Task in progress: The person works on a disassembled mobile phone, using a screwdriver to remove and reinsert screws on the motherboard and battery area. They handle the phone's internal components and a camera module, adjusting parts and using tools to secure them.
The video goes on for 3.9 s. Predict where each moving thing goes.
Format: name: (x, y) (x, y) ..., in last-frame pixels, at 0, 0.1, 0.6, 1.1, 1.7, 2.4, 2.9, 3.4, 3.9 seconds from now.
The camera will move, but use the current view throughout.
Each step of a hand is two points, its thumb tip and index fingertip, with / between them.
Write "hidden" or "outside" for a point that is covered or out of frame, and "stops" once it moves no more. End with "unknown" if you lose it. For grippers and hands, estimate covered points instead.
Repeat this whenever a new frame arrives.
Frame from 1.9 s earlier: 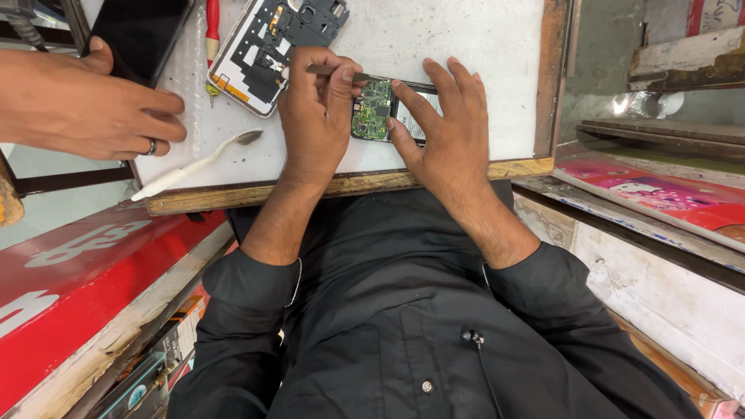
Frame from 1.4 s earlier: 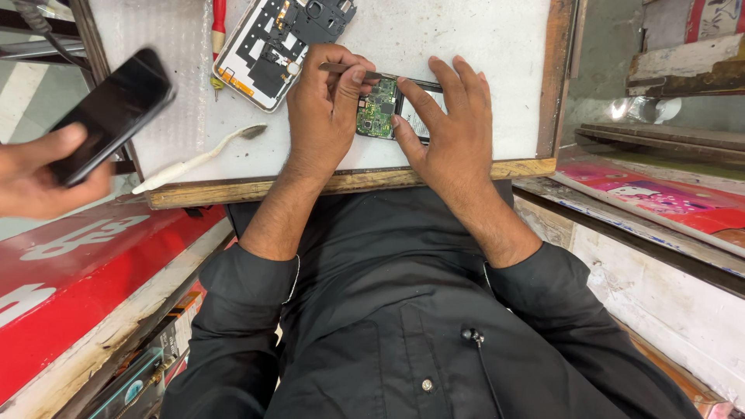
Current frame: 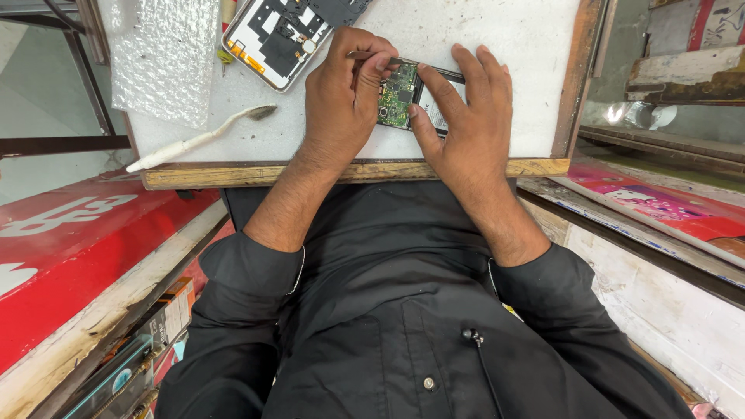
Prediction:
metal tweezers: (384, 58) (383, 59) (317, 40) (382, 34) (388, 38) (391, 35) (391, 33) (388, 34) (385, 38)
left hand: (392, 36)/(392, 33) (393, 34)/(389, 32) (328, 21)/(342, 12) (401, 50)/(387, 45) (403, 49)/(388, 47) (407, 48)/(391, 47) (410, 45)/(394, 43) stops
right hand: (411, 108)/(422, 69) (412, 108)/(423, 69) (412, 106)/(422, 68) (417, 108)/(423, 68) (417, 108)/(421, 69) (420, 46)/(426, 37) (406, 52)/(418, 45) (402, 56)/(412, 43) (396, 54)/(402, 45)

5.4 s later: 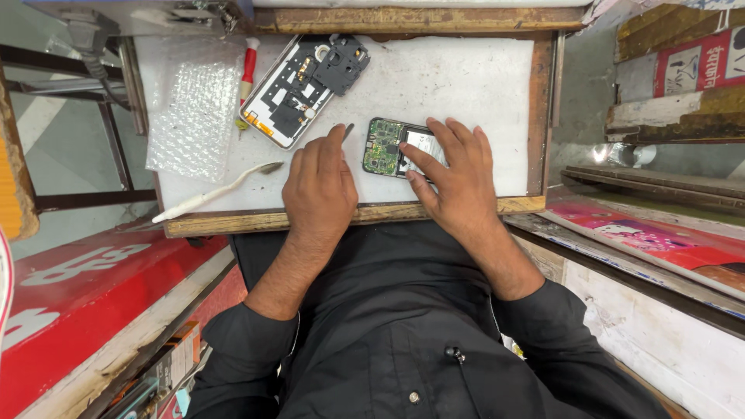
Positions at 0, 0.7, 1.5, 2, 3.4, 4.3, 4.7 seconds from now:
left hand: (338, 155)/(339, 124) (394, 184)/(395, 157) (405, 181)/(401, 158) (318, 140)/(311, 118) (311, 141)/(313, 125) (351, 170)/(346, 163) (368, 170)/(371, 162)
right hand: (411, 176)/(407, 148) (417, 164)/(409, 143) (418, 160)/(412, 138) (427, 158)/(425, 128) (435, 164)/(427, 140) (431, 164)/(425, 147) (429, 166)/(423, 151)

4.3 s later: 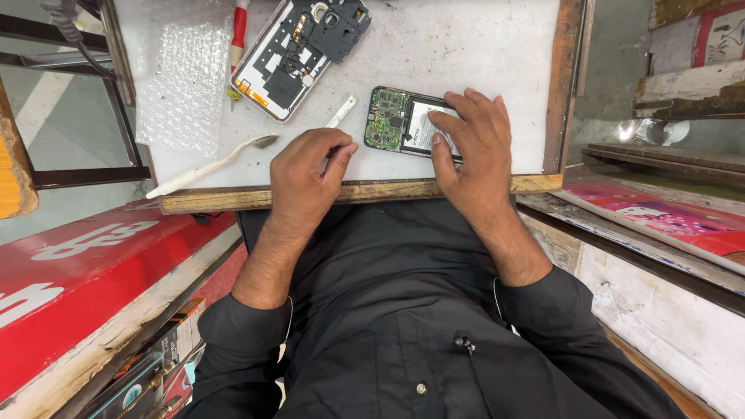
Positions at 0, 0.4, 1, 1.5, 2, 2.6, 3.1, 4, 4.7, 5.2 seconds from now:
left hand: (352, 144)/(346, 136) (369, 143)/(373, 134) (386, 144)/(389, 137) (377, 137)/(383, 131) (367, 130)/(368, 120) (369, 130)/(370, 121) (376, 136)/(377, 124) (371, 134)/(376, 121) (396, 141)/(402, 137) (392, 129)/(407, 116)
right hand: (439, 138)/(433, 119) (437, 139)/(430, 123) (435, 140)/(428, 127) (434, 141)/(427, 128) (436, 142)/(427, 130) (441, 143)/(433, 134) (447, 145)/(436, 133) (442, 144)/(434, 130) (419, 169)/(409, 154) (412, 166)/(405, 150)

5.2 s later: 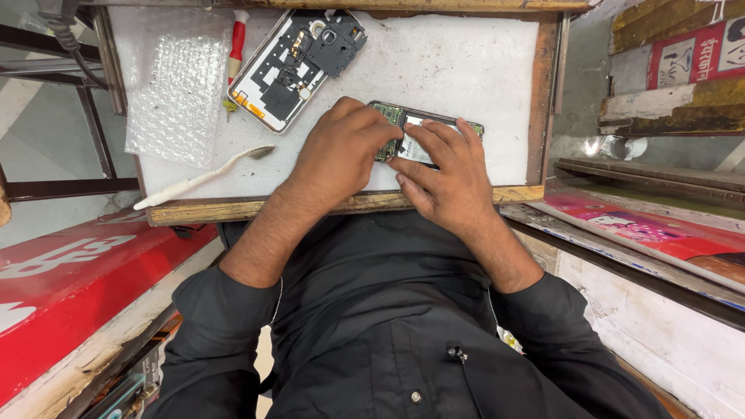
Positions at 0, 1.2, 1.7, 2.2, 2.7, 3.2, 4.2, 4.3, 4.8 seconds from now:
opened phone with green motherboard and battery: (421, 139) (421, 139) (421, 139) (421, 139) (421, 139) (421, 139) (411, 125) (411, 123) (407, 111)
black plastic motherboard cover: (336, 44) (336, 44) (336, 44) (334, 38) (282, 61) (213, 92) stops
left hand: (379, 143)/(394, 131) (332, 118)/(340, 104) (253, 144)/(248, 127) (352, 85)/(339, 48) (282, 46)/(277, 25) (245, 144)/(246, 126) (416, 149)/(412, 98) (410, 137)/(406, 89) (381, 140)/(381, 110)
right hand: (399, 180)/(393, 164) (403, 173)/(395, 154) (406, 172)/(399, 153) (412, 167)/(405, 149) (404, 161)/(396, 144) (510, 128)/(517, 92) (449, 171)/(443, 152) (444, 177)/(437, 153) (411, 172)/(424, 123)

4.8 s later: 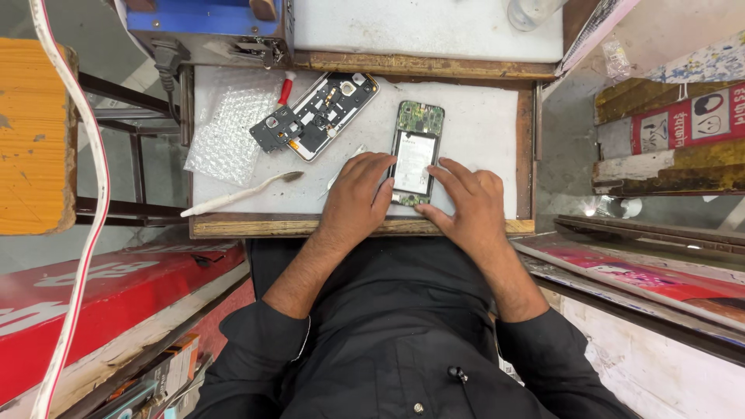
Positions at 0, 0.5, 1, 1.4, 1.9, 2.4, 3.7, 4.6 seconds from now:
opened phone with green motherboard and battery: (416, 154) (406, 143) (400, 146) stops
small black speaker cover: (312, 139) hidden hidden hidden (339, 165) hidden (391, 195) (394, 197)
left hand: (392, 181)/(393, 156) (336, 105)/(316, 93) (326, 105)/(320, 81) (309, 110)/(308, 94) (345, 161)/(344, 154) (380, 190)/(382, 178) (366, 209)/(370, 190) (374, 214)/(376, 193)
right hand: (417, 211)/(429, 168) (420, 200)/(423, 170) (420, 202)/(418, 185) (425, 194)/(422, 170) (430, 188)/(428, 171) (430, 188)/(426, 170) (412, 203)/(418, 180) (419, 206)/(419, 187)

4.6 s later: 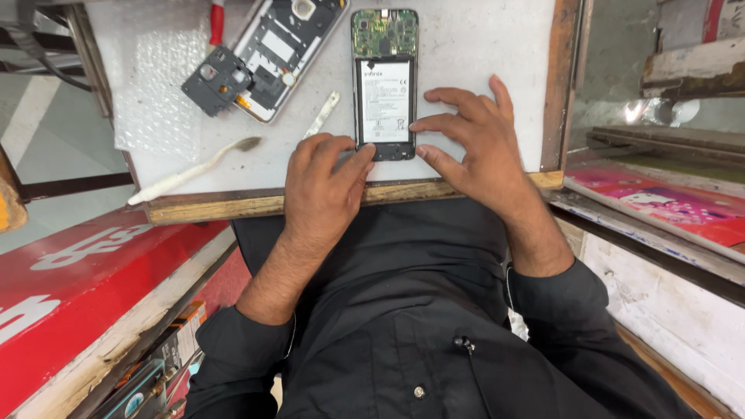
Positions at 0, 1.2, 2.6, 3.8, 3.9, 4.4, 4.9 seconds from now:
metal tweezers: (318, 122) (322, 127) (373, 143) (371, 117) (367, 121) (346, 118) (353, 125)
left hand: (369, 168)/(369, 146) (324, 138)/(317, 127) (377, 143)/(372, 141) (373, 115)/(370, 115) (372, 118)/(368, 116) (352, 115)/(352, 113) (371, 141)/(350, 136)
right hand: (420, 154)/(419, 132) (402, 187)/(408, 154) (403, 188)/(406, 157) (402, 186)/(405, 156) (402, 186)/(406, 157) (407, 182)/(409, 149) (410, 182)/(413, 147)

